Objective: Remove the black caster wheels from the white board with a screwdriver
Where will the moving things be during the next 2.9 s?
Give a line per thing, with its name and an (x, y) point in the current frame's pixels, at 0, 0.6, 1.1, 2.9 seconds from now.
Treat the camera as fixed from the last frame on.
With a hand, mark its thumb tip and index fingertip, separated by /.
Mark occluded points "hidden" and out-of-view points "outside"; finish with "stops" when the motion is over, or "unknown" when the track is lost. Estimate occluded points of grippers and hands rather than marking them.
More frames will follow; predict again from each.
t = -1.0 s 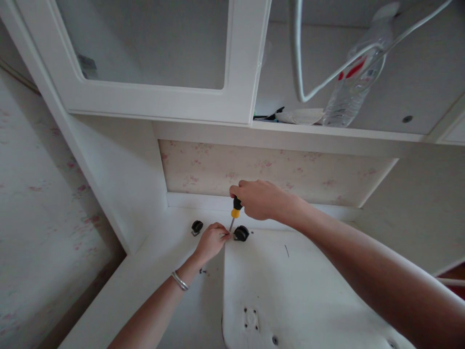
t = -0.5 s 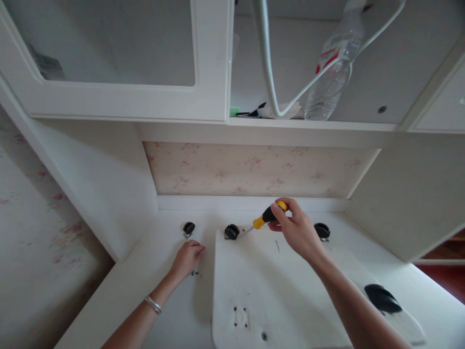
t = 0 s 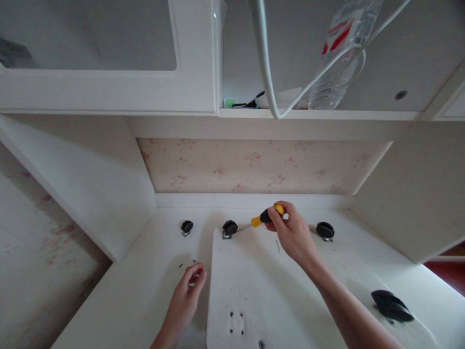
yellow and black screwdriver: (259, 220) (245, 207) (254, 209) (233, 205)
left hand: (203, 270)/(205, 267) (210, 283)/(210, 279) (210, 283)/(210, 278) (234, 209)/(238, 203)
right hand: (270, 208)/(272, 209) (254, 195)/(255, 196) (267, 181)/(262, 189) unknown

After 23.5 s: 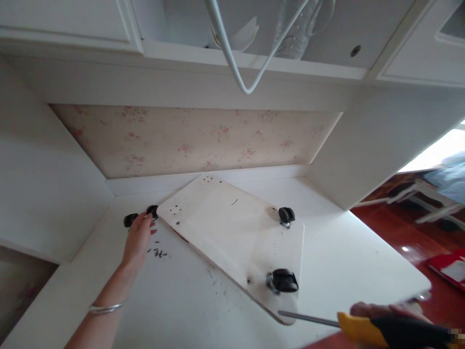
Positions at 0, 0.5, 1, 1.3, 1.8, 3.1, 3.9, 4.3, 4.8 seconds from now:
yellow and black screwdriver: hidden hidden (310, 277) (306, 257) (323, 236) (280, 188) (273, 195) (278, 195) (279, 194)
white board: (235, 236) (239, 238) (220, 224) (213, 217) (216, 213) stops
left hand: (152, 216)/(153, 214) (165, 210)/(167, 208) (149, 229)/(151, 224) (146, 239)/(145, 235) unknown

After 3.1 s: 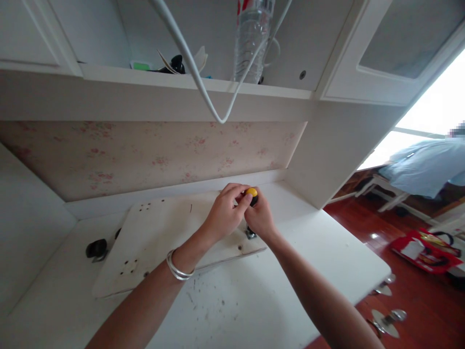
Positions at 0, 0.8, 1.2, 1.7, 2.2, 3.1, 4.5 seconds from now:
yellow and black screwdriver: (251, 200) (245, 207) (250, 207) (251, 206) (252, 204) (254, 197) (252, 204)
left hand: (251, 195)/(255, 190) (253, 199)/(251, 189) (252, 202)/(260, 187) (253, 199)/(263, 182) (254, 198)/(262, 181) (258, 198)/(262, 178) (259, 200)/(259, 183)
right hand: (239, 197)/(242, 195) (269, 211)/(275, 201) (285, 240)/(282, 237) (270, 240)/(264, 236) stops

